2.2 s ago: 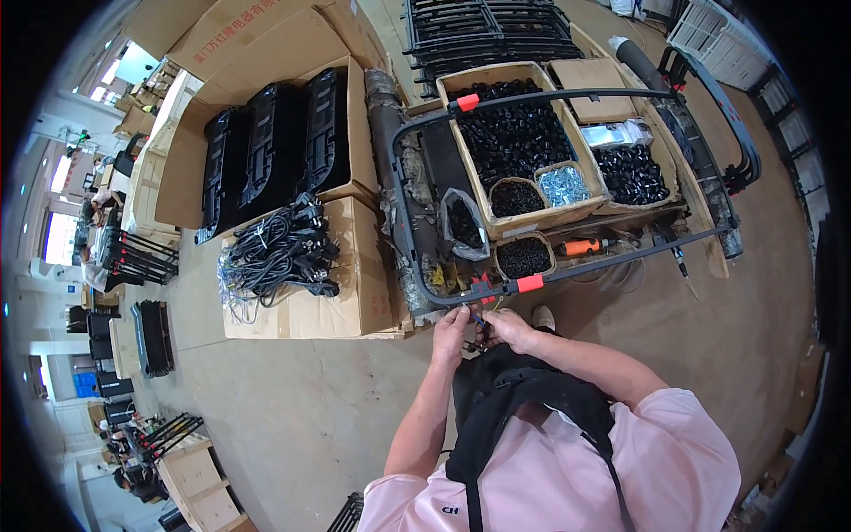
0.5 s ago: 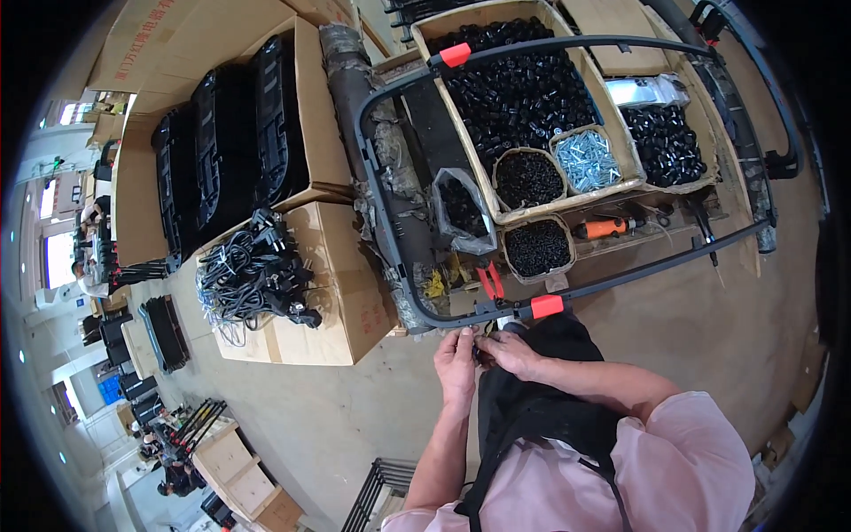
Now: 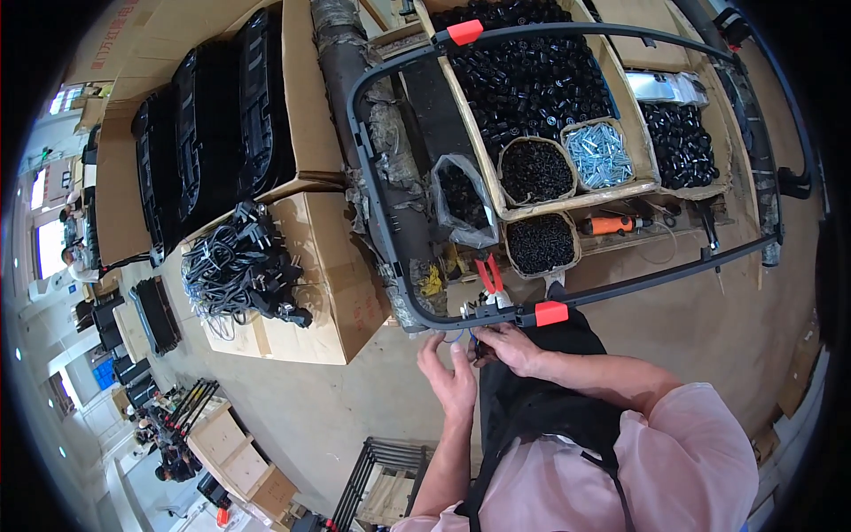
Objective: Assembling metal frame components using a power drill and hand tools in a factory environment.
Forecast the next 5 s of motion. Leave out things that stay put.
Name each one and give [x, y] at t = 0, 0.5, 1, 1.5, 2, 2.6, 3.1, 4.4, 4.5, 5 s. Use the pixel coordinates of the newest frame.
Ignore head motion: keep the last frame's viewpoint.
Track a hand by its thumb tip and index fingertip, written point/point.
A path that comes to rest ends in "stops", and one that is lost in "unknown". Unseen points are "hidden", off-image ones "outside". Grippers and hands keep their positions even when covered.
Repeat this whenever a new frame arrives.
black power cord with colored wire ends: [477, 348] [475, 332] [477, 327] [476, 325] [470, 318] [460, 301] [460, 278] stops
left hand: [454, 347]/[443, 341] [470, 349]/[479, 350] [483, 340]/[497, 348] [481, 347]/[494, 339] [468, 325]/[476, 314] [471, 316]/[480, 315] [474, 315]/[482, 314] [480, 306]/[486, 305] [482, 303]/[489, 303] [475, 303]/[482, 307]
right hand: [477, 329]/[470, 340] [499, 320]/[490, 332] [469, 290]/[485, 285] [448, 246]/[453, 254] [445, 247]/[448, 250] [415, 241]/[431, 253] [478, 196]/[476, 194] [456, 203]/[467, 199] [459, 201]/[468, 196] [510, 289]/[506, 288]

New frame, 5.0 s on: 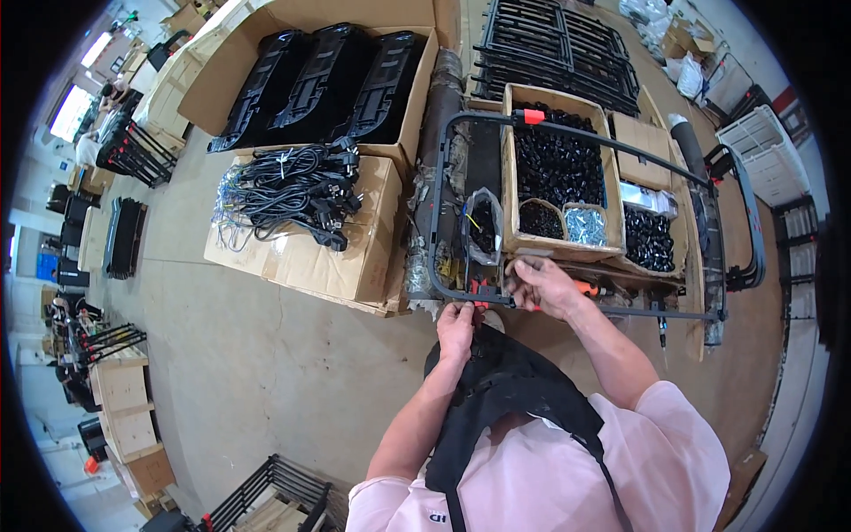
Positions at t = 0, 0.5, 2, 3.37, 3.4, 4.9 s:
black power cord with colored wire ends: [468, 277] [470, 303] [462, 318] [458, 323] [460, 321] [461, 338]
red-handled pliers: [475, 287] [475, 287] [475, 287] [475, 287] [475, 287] [481, 345]
left hand: [469, 302]/[473, 308] [465, 303]/[465, 308] [464, 315]/[468, 313] [458, 322]/[466, 325] stops
right hand: [517, 270]/[510, 275] [506, 320]/[502, 321] [466, 318]/[463, 306] [467, 334]/[464, 321] [469, 341]/[467, 325] [491, 365]/[493, 327]

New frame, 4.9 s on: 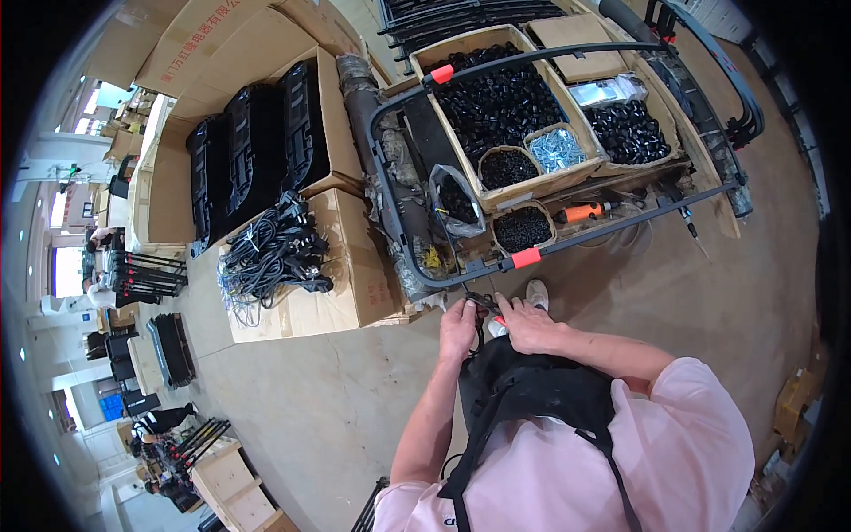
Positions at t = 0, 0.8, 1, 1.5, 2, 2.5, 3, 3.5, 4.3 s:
black power cord with colored wire ends: [477, 317] [464, 296] [459, 285] [456, 291] [455, 291] [458, 296] [454, 288] [453, 263] [453, 263]
red-handled pliers: [496, 317] [484, 322] [483, 319] [479, 312] [477, 310] [480, 304] [498, 275] [494, 269] [475, 243]
long black plastic panel: [303, 126] [303, 126] [303, 126] [303, 126] [303, 126] [303, 126] [303, 126] [303, 126] [373, 146]
left hand: [471, 301]/[480, 303] [458, 261]/[443, 262] [462, 257]/[450, 261] [460, 246]/[451, 251] [457, 243]/[447, 249] [454, 242]/[445, 248] [456, 247]/[447, 254] [333, 166]/[313, 156] [376, 229]/[365, 222]
right hand: [516, 331]/[503, 293] [490, 341]/[484, 302] [488, 337]/[481, 301] [472, 327]/[474, 299] [472, 329]/[474, 296] [496, 332]/[497, 299] [493, 289]/[509, 275] [495, 283]/[496, 282] [442, 190]/[451, 170]

